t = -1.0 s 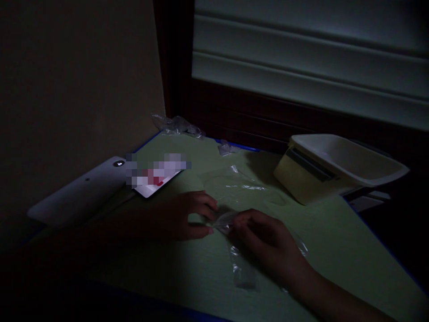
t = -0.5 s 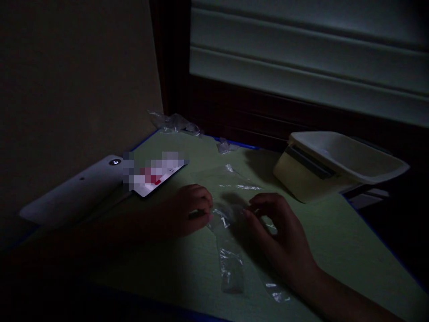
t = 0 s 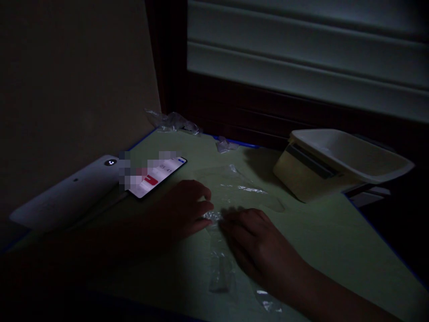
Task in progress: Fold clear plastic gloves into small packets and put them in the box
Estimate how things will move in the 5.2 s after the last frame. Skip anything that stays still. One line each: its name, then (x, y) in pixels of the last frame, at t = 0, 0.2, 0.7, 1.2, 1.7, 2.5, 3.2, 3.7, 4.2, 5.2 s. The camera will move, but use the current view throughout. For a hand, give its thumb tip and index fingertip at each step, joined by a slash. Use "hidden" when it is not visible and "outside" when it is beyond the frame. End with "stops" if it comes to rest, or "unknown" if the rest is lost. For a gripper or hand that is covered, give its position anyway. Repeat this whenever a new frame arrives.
clear plastic glove: (238, 216) (237, 216) (237, 216) (237, 216) (238, 218) (244, 224) (243, 224) (244, 226) (241, 226) (239, 227)
left hand: (209, 217)/(209, 214) (208, 228)/(203, 231) (210, 231)/(206, 237) unknown
right hand: (230, 235)/(217, 228) (231, 233)/(220, 227) (237, 260)/(230, 262) (234, 255)/(228, 264) (232, 222)/(226, 210) (230, 243)/(216, 231) (243, 276)/(233, 283) (229, 294)/(223, 292) (245, 228)/(246, 240) (245, 235)/(231, 227)

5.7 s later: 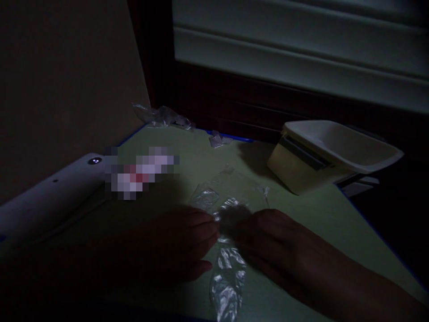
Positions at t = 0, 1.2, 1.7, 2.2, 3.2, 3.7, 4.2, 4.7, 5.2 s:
clear plastic glove: (231, 222) (233, 211) (231, 209) (231, 209) (239, 217) (238, 215) (240, 217) (238, 214) (240, 213)
left hand: (211, 259)/(215, 242) (219, 269)/(222, 251) (212, 272)/(214, 259) (217, 249)/(209, 236) unknown
right hand: (247, 250)/(233, 248) (243, 230)/(236, 236) (237, 222)/(233, 230) (231, 251)/(220, 245) (285, 248)/(269, 251) (277, 244)/(265, 247) (274, 237)/(262, 240) (261, 230)/(256, 227) (271, 234)/(263, 237)

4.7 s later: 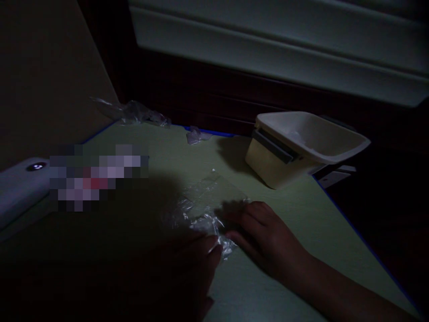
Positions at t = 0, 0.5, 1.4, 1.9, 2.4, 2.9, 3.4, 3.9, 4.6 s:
clear plastic glove: (208, 216) (209, 216) (210, 247) (209, 247) (210, 248) (206, 249) (206, 249) (206, 245) (208, 242)
left hand: (198, 306)/(214, 275) (217, 282)/(223, 263) (177, 203)/(177, 189) (177, 206)/(180, 189) (177, 207)/(181, 192) (173, 206)/(183, 195) (211, 296)/(226, 264) (210, 301)/(210, 267) (207, 297)/(214, 260)
right hand: (227, 234)/(227, 229) (237, 236)/(233, 239) (244, 202)/(241, 196) (239, 188)/(235, 196) (231, 192)/(228, 193) (233, 201)/(225, 197) (226, 203)/(214, 200) (230, 199)/(220, 195) (228, 208)/(218, 196)

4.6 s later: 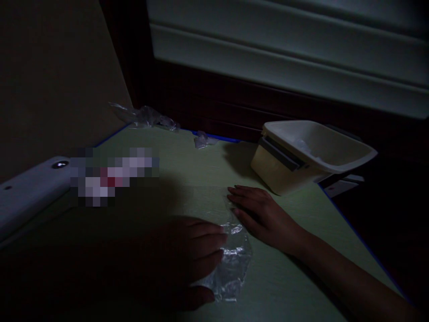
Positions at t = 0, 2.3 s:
right hand: (235, 212)/(224, 199) (237, 206)/(238, 210)

